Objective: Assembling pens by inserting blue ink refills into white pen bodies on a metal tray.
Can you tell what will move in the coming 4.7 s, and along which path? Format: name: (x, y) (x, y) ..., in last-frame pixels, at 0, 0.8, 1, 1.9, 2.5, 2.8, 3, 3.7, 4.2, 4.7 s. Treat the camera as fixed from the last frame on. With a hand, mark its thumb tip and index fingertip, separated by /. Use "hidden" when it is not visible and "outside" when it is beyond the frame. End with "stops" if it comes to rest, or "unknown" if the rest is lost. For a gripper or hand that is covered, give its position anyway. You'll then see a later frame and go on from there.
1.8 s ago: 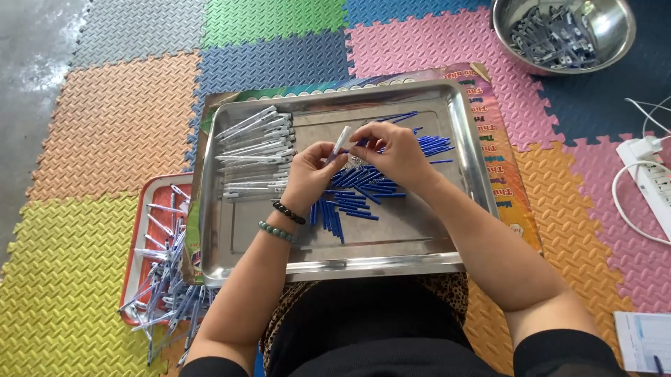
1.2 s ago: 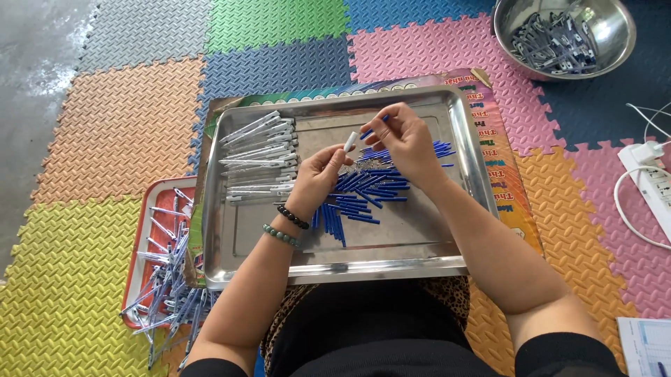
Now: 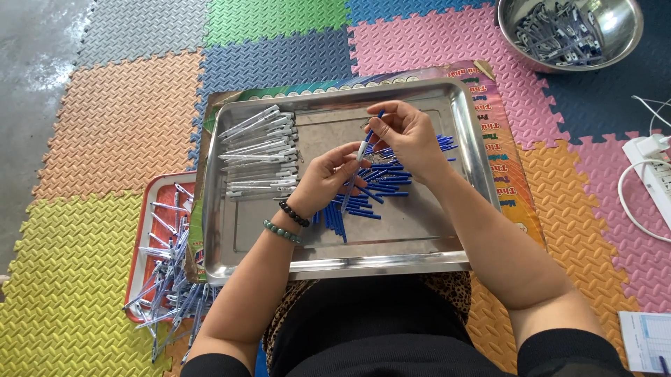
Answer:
left hand: (354, 161)/(359, 142) (353, 161)/(360, 145) (355, 164)/(361, 146) (363, 180)/(368, 155) (364, 181)/(368, 156) (362, 182)/(368, 157) (363, 183)/(368, 157) (360, 181)/(365, 156) (356, 176)/(361, 153) (355, 177)/(361, 155)
right hand: (371, 118)/(372, 110) (373, 119)/(370, 110) (370, 122)/(369, 114) (375, 116)/(374, 108) (373, 115)/(373, 108) (376, 113)/(371, 109) (376, 114)/(371, 109) (368, 125)/(368, 113) (372, 122)/(363, 124) (369, 124)/(368, 130)

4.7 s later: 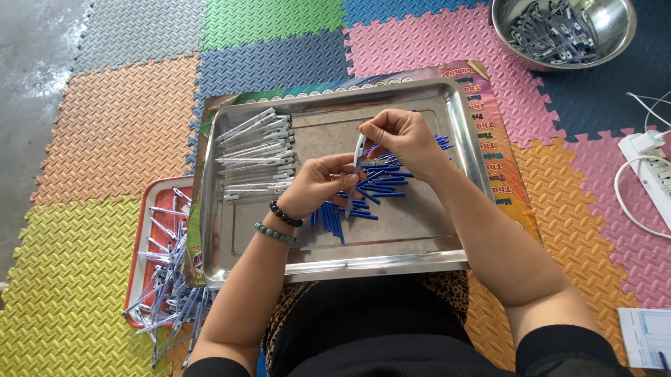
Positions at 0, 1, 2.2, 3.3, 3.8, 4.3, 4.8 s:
white and clear pen body: hidden hidden hidden (328, 176) (341, 184) stops
left hand: (353, 178)/(359, 156) (278, 164)/(270, 132) (271, 172)/(277, 160) (329, 150)/(343, 140) (343, 162)/(350, 150) stops
right hand: (366, 126)/(365, 131) (364, 147)/(365, 147) (364, 152)/(358, 147) (356, 143)/(347, 135) (349, 140)/(352, 132) (349, 148)/(350, 149) (394, 139)/(392, 137)

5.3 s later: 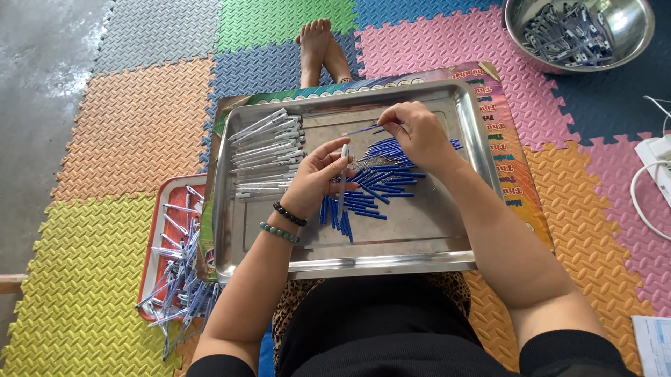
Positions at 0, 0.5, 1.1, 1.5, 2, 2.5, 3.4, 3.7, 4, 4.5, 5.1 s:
left hand: (344, 159)/(347, 139) (345, 161)/(350, 143) (356, 172)/(362, 155) (352, 168)/(356, 151) (337, 153)/(340, 136) (331, 149)/(334, 134) (341, 159)/(340, 145) (335, 151)/(335, 138) (340, 156)/(341, 140) (354, 171)/(359, 151) (354, 171)/(360, 159)
right hand: (384, 124)/(381, 125) (384, 126)/(382, 127) (382, 125)/(375, 123) (363, 150)/(354, 146) (395, 159)/(393, 157) (394, 169)/(391, 168) (370, 153)/(369, 146) (369, 166)/(366, 161) (367, 148)/(370, 139) (368, 138)/(371, 119) (367, 139)/(366, 127)

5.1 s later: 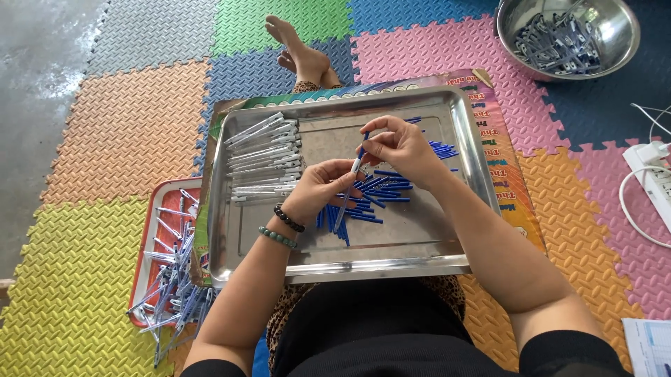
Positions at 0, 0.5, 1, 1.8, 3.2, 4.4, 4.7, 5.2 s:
white and clear pen body: (346, 194) (346, 192) (354, 176) (350, 173) (344, 168) (350, 176) (349, 178) (332, 160)
short blue pen tube: (364, 145) (366, 146) (378, 130) (373, 135) (354, 134) (369, 148) (368, 150) hidden
left hand: (351, 175)/(357, 163) (351, 173)/(355, 169) (353, 182)/(356, 167) (350, 178)/(353, 164) (346, 173)/(343, 161) (350, 184)/(352, 172) (350, 184)/(352, 172) (328, 169)/(335, 152)
right hand: (365, 144)/(364, 132) (363, 153)/(368, 135) (378, 125)/(383, 118) (379, 127)/(373, 131) (371, 163)/(371, 161) stops

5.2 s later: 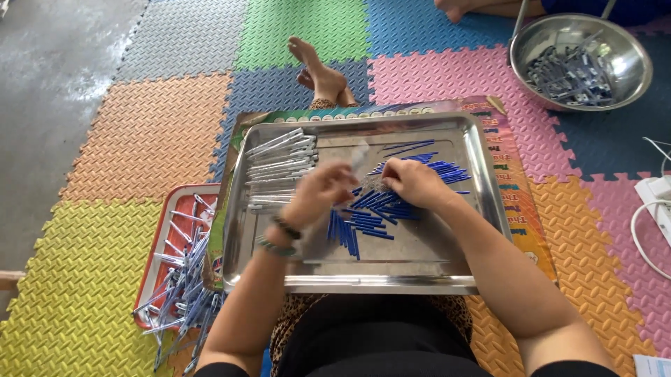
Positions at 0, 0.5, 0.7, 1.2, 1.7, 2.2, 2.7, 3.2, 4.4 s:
white and clear pen body: (348, 174) (168, 257) hidden hidden hidden hidden hidden hidden hidden
white and clear pen body: hidden hidden hidden (289, 204) (288, 200) (310, 166) (374, 204) stops
left hand: (343, 181)/(351, 166) (181, 253)/(169, 251) (159, 225)/(132, 219) (298, 209)/(300, 200) (298, 211)/(299, 196) (323, 169)/(325, 141) (378, 189)/(374, 164) stops
right hand: (387, 182)/(386, 181) (392, 181)/(392, 176) (392, 182)/(391, 179) (400, 162)/(386, 155) (395, 166)/(384, 156) (393, 163)/(387, 151) (388, 153)/(392, 148) (380, 163)/(381, 157) (381, 166)/(380, 169)

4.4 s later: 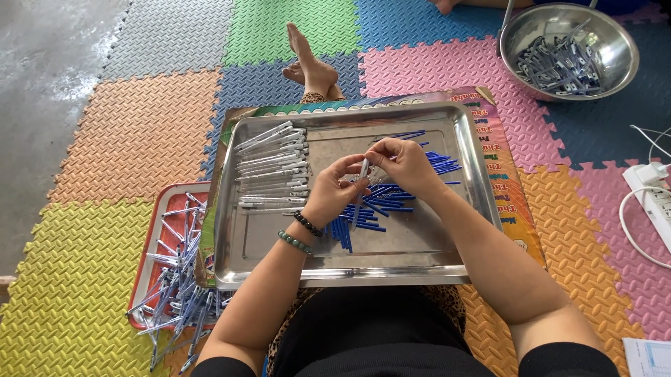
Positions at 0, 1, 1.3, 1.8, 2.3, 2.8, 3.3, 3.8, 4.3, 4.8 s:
white and clear pen body: (359, 195) (356, 190) (355, 190) (355, 191) (353, 192) (354, 196) (346, 184) (346, 187) (348, 195) (355, 198)
thin blue ink refill: hidden (398, 164) (390, 151) (384, 140) (387, 143) (375, 155) hidden hidden hidden hidden
left hand: (367, 180)/(360, 155) (356, 168)/(354, 148) (356, 169)/(352, 147) (355, 169)/(351, 148) (357, 170)/(357, 152) (363, 174)/(365, 157) (343, 161)/(339, 144) (345, 165)/(343, 148) (350, 170)/(347, 154) (359, 175)/(356, 159)
right hand: (368, 155)/(367, 158) (411, 156)/(410, 153) (404, 148)/(405, 144) (405, 128)/(399, 126) (405, 127)/(399, 126) (380, 148)/(376, 147) (404, 167)/(405, 162) (396, 191)/(397, 185) (394, 172)/(385, 159) (377, 168)/(373, 162)

